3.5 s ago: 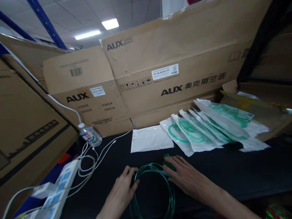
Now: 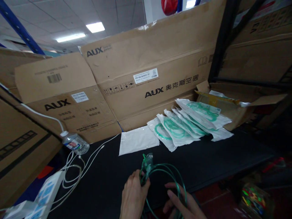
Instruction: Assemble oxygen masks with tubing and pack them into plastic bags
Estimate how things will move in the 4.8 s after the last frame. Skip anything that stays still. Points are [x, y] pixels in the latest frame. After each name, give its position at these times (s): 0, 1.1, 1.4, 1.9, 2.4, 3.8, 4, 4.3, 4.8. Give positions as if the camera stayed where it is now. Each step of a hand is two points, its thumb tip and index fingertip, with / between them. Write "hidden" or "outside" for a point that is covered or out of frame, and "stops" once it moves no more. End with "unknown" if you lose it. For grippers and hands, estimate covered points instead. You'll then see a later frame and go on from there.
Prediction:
green oxygen mask with coiled tubing: [160, 181] [162, 174] [167, 166] [168, 171] [168, 177] hidden [181, 186] [179, 189] [176, 195]
white and clear plastic bag: [139, 140] [139, 140] [139, 140] [139, 140] [130, 191] [135, 188] [132, 177] [137, 172] [135, 171]
left hand: [145, 180]/[144, 176] [153, 185]/[156, 179] [157, 192]/[161, 178] [128, 160]/[131, 151] [142, 204]/[139, 179] [125, 177]/[123, 169] [121, 175]/[117, 171] [141, 216]/[143, 187] [144, 202]/[147, 203]
right hand: [170, 190]/[166, 186] [161, 175]/[160, 166] [154, 166]/[153, 169] unknown

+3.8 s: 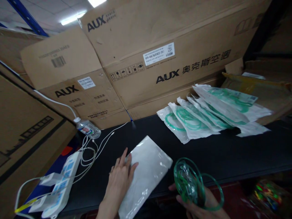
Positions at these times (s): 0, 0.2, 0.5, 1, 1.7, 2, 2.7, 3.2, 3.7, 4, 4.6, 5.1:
green oxygen mask with coiled tubing: hidden [194, 181] [192, 183] [188, 189] [170, 197] [167, 193] [168, 188] [163, 180] [167, 186] [170, 180] [164, 170] [160, 166]
white and clear plastic bag: [144, 173] [141, 163] [146, 160] [145, 159] [144, 166] [149, 161] [148, 164] [146, 163] [142, 161] [148, 155] [154, 148] [158, 151]
left hand: [134, 162]/[132, 155] [130, 161]/[126, 157] [149, 199]/[152, 175] [153, 189]/[156, 189] [153, 182]/[156, 174] [155, 184]/[158, 181] [160, 182]/[162, 184] [161, 180]/[164, 182] [160, 175]/[162, 181] [162, 178]/[165, 182] [160, 172]/[163, 172] [151, 178]/[152, 173]

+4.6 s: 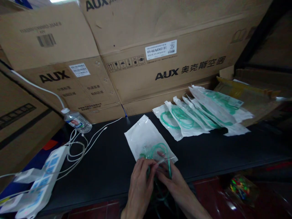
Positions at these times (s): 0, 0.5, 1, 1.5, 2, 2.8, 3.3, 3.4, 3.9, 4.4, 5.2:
green oxygen mask with coiled tubing: [158, 165] [154, 162] [148, 156] [155, 162] [153, 158] [143, 153] [143, 147] [143, 147] [141, 145] [148, 144] [148, 149]
white and clear plastic bag: [150, 144] [154, 147] [151, 148] [153, 145] [147, 146] [137, 147] [142, 144] [144, 145] [140, 143] [149, 144] [149, 150]
left hand: [154, 167]/[157, 167] [144, 174]/[146, 168] [143, 173]/[146, 174] [143, 161]/[145, 163] [145, 170]/[147, 172] [145, 162]/[146, 151] [154, 155]/[158, 154] [156, 160]/[160, 159] [149, 151]/[153, 151] [158, 164]/[164, 165] [136, 168]/[134, 156]
right hand: [157, 168]/[157, 151] [152, 157]/[158, 145] [147, 148]/[156, 138] [166, 186]/[161, 174] [175, 169]/[170, 170] [162, 158]/[161, 154] [156, 157]/[151, 159] [155, 154]/[151, 159] [159, 172]/[156, 171] [154, 158]/[153, 165] [155, 174]/[155, 149]

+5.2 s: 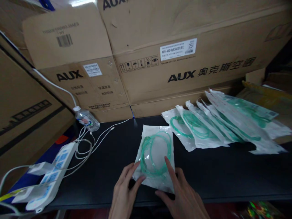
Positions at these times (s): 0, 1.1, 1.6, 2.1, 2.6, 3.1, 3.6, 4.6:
green oxygen mask with coiled tubing: [155, 155] [153, 156] [148, 153] [171, 139] [242, 106] [245, 107] [245, 107] [255, 119]
white and clear plastic bag: [156, 156] [153, 158] [151, 153] [172, 142] [243, 106] [245, 108] [245, 108] [257, 120]
left hand: [141, 176]/[141, 163] [144, 179]/[140, 182] unknown
right hand: [162, 186]/[164, 157] [166, 176]/[166, 169] [179, 163]/[176, 156] [232, 153]/[221, 155] outside outside outside [273, 153]/[275, 149]

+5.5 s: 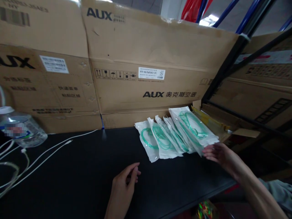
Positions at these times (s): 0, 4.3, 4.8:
green oxygen mask with coiled tubing: [193, 127] [204, 139] [193, 125]
white and clear plastic bag: [194, 128] [205, 141] [195, 126]
right hand: [212, 143]/[208, 147] [228, 163]/[217, 163] [200, 141]/[200, 144]

